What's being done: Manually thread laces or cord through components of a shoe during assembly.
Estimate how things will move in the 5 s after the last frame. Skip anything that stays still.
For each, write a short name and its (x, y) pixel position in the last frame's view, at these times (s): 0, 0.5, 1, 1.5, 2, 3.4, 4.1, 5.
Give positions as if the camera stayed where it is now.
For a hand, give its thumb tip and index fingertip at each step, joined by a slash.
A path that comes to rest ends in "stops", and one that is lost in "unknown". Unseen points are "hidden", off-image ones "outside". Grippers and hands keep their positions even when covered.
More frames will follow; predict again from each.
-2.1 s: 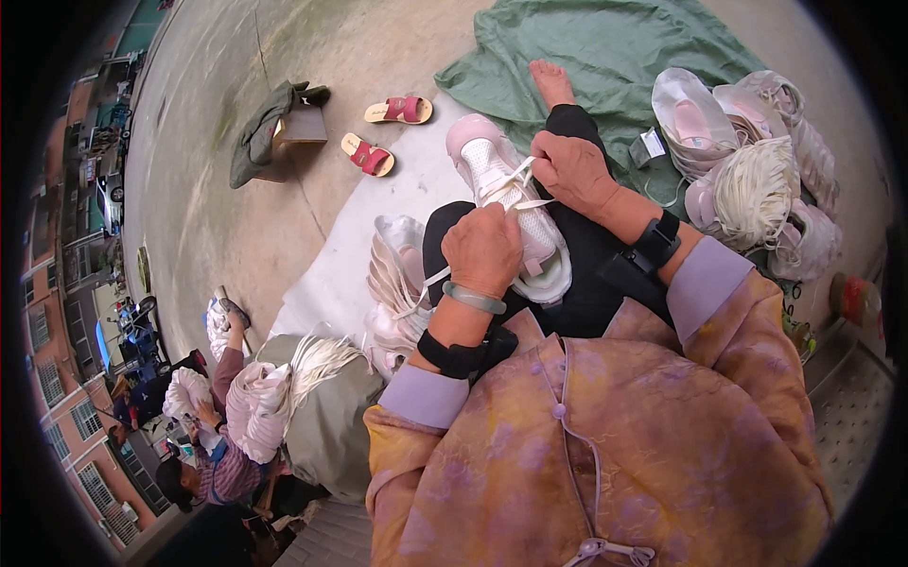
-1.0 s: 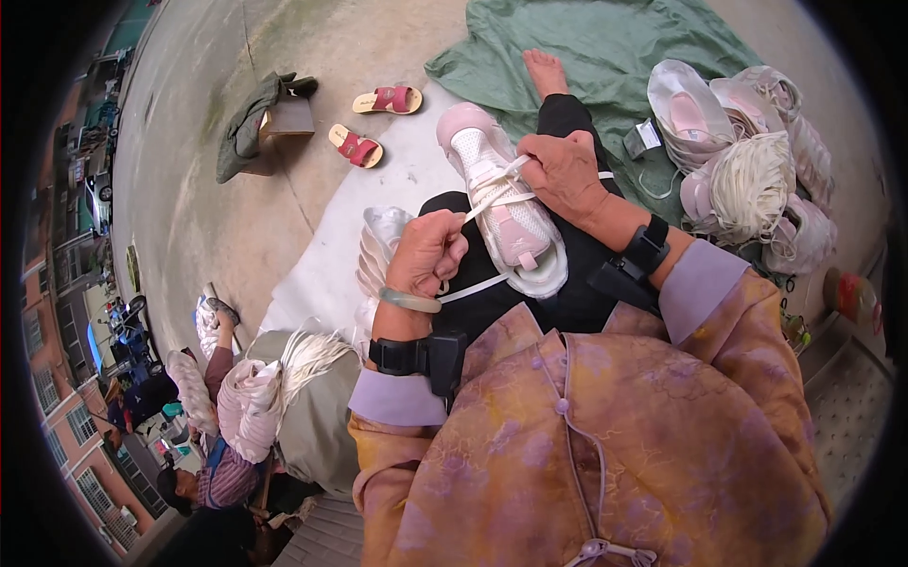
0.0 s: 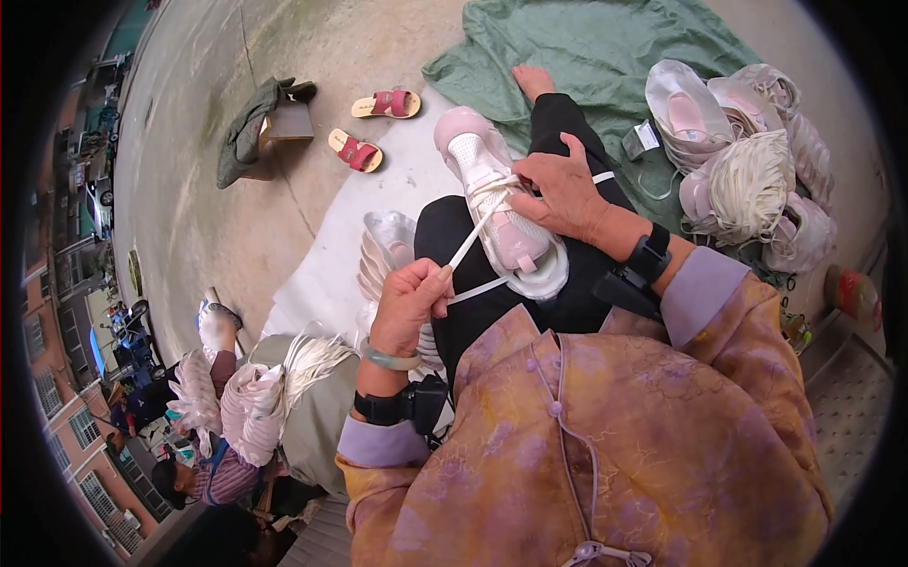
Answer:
flat white shoelace: (492, 200) (493, 199) (493, 202) (490, 204) (493, 207) (415, 349) (519, 221) (514, 204)
left hand: (445, 269)/(445, 290) (447, 270)/(448, 289) (425, 295)/(425, 311) (409, 286)/(410, 288) (377, 329)/(369, 317) outside/(150, 546) (375, 273)/(370, 244) (240, 396)/(236, 391)
right hand: (519, 198)/(524, 182) (519, 204)/(522, 184) (519, 201)/(523, 184) (517, 199)/(525, 181) (603, 187)/(603, 177) (402, 309)/(421, 317) (540, 203)/(530, 189) (624, 154)/(616, 160)

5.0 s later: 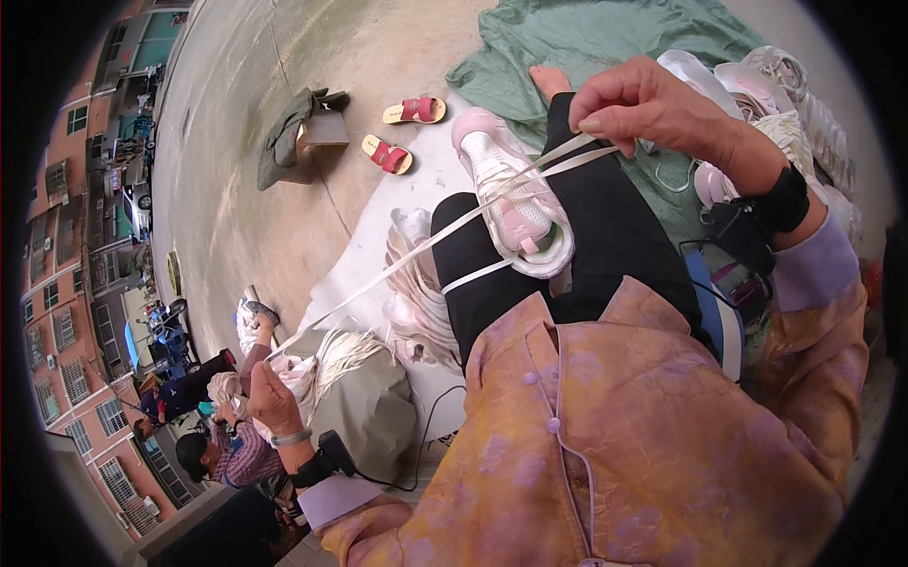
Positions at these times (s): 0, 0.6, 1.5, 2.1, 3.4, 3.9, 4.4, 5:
left hand: (266, 366)/(263, 362) (305, 371)/(306, 374) (467, 193)/(477, 203) (466, 208)/(469, 213) (482, 205)/(480, 204) (493, 211)/(467, 206) (499, 220)/(479, 207) (508, 231)/(487, 217)
right hand: (593, 126)/(589, 134) (821, 125)/(820, 116) (536, 159)/(537, 165) (538, 167)/(535, 164) (548, 182)/(552, 176) (530, 193)/(528, 185) (508, 208)/(506, 202) (504, 208)/(501, 203)

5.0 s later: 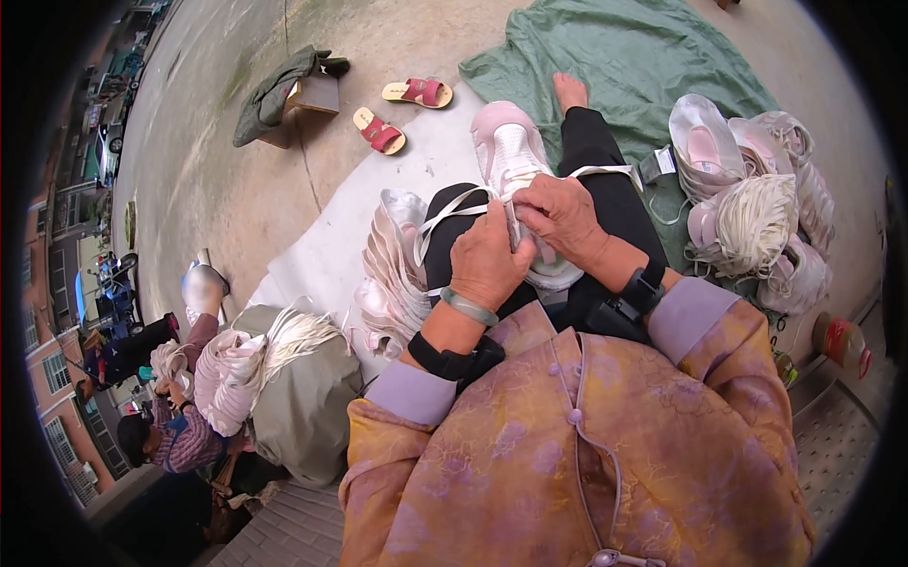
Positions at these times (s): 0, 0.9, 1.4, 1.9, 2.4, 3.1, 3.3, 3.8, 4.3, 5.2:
flat white shoelace: (516, 183) (522, 194) (529, 190) (523, 186) (525, 188) (524, 191) (524, 191) (525, 191) (865, 259) (522, 190)
left hand: (523, 235)/(503, 215) (509, 232)/(498, 218) (499, 199)/(494, 188) (472, 182)/(470, 161) (439, 176)/(449, 159) (480, 179)/(488, 169) (487, 180)/(492, 171) (480, 177)/(488, 170) (836, 240)/(814, 194) (265, 206)/(273, 204)
right hand: (524, 210)/(520, 204) (579, 217)/(584, 213) (671, 227)/(671, 219) (572, 221)/(562, 202) (650, 218)/(653, 215) (765, 237)/(774, 231) (770, 242)/(778, 237) (775, 235)/(779, 237) unknown

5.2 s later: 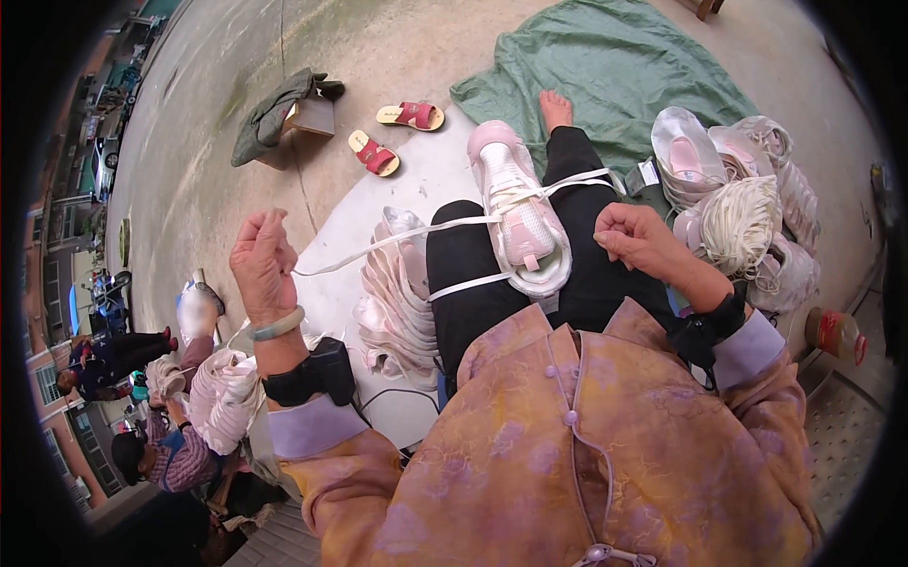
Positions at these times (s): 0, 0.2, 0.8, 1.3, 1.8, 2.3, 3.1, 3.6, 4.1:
left hand: (271, 214)/(279, 213) (452, 217)/(451, 216) (501, 237)/(493, 236) (503, 237)/(496, 234) (507, 239)/(506, 233) (506, 236)/(504, 227) (507, 236)/(506, 231) (504, 240)/(501, 232) (511, 228)/(509, 221)
right hand: (597, 237)/(600, 242) (569, 231)/(572, 225) (542, 236)/(539, 217) (540, 235)/(535, 215) (543, 226)/(534, 209) (543, 220)/(532, 206) (538, 221)/(531, 211) stops

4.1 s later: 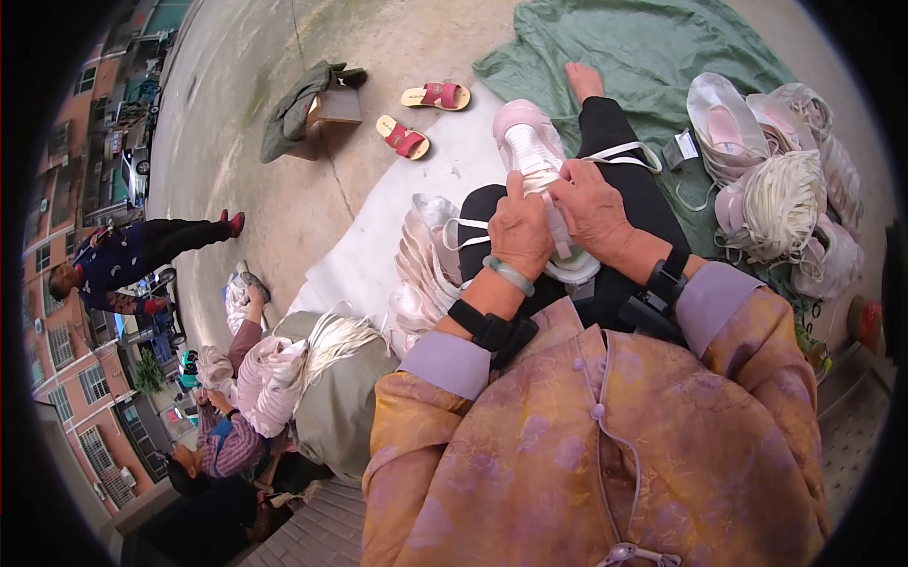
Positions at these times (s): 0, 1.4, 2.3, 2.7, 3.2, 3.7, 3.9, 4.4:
flat white shoelace: (539, 181) (552, 189) (560, 178) (569, 178) (548, 191) stops
left hand: (539, 214)/(537, 207) (523, 213)/(515, 197) (559, 202)/(556, 193) (565, 193)/(566, 186) (426, 273)/(425, 272) (441, 275)/(435, 269) (510, 228)/(502, 218) (499, 274)/(491, 284)
right hand: (564, 204)/(559, 192) (750, 197)/(749, 190) (577, 207)/(577, 185) (583, 200)/(576, 183) (586, 203)/(571, 181) (575, 204)/(580, 172) (570, 204)/(582, 170) (569, 205)/(577, 177)

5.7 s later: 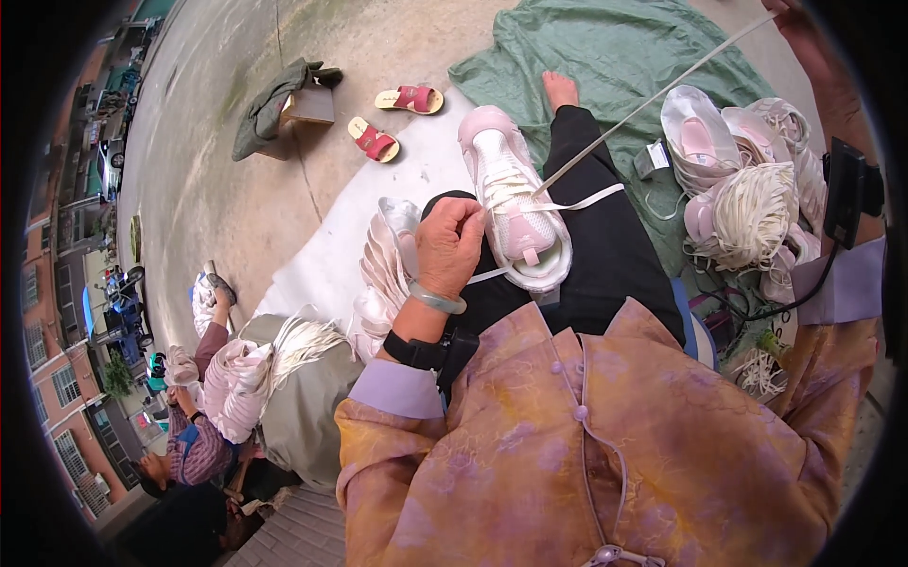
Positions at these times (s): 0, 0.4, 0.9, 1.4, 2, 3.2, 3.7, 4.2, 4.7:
flat white shoelace: (525, 194) (535, 186) (560, 174) (515, 176) (509, 181) stops
left hand: (480, 214)/(478, 211) (534, 218)/(529, 206) (556, 188)/(550, 192) (497, 158)/(500, 165) unknown

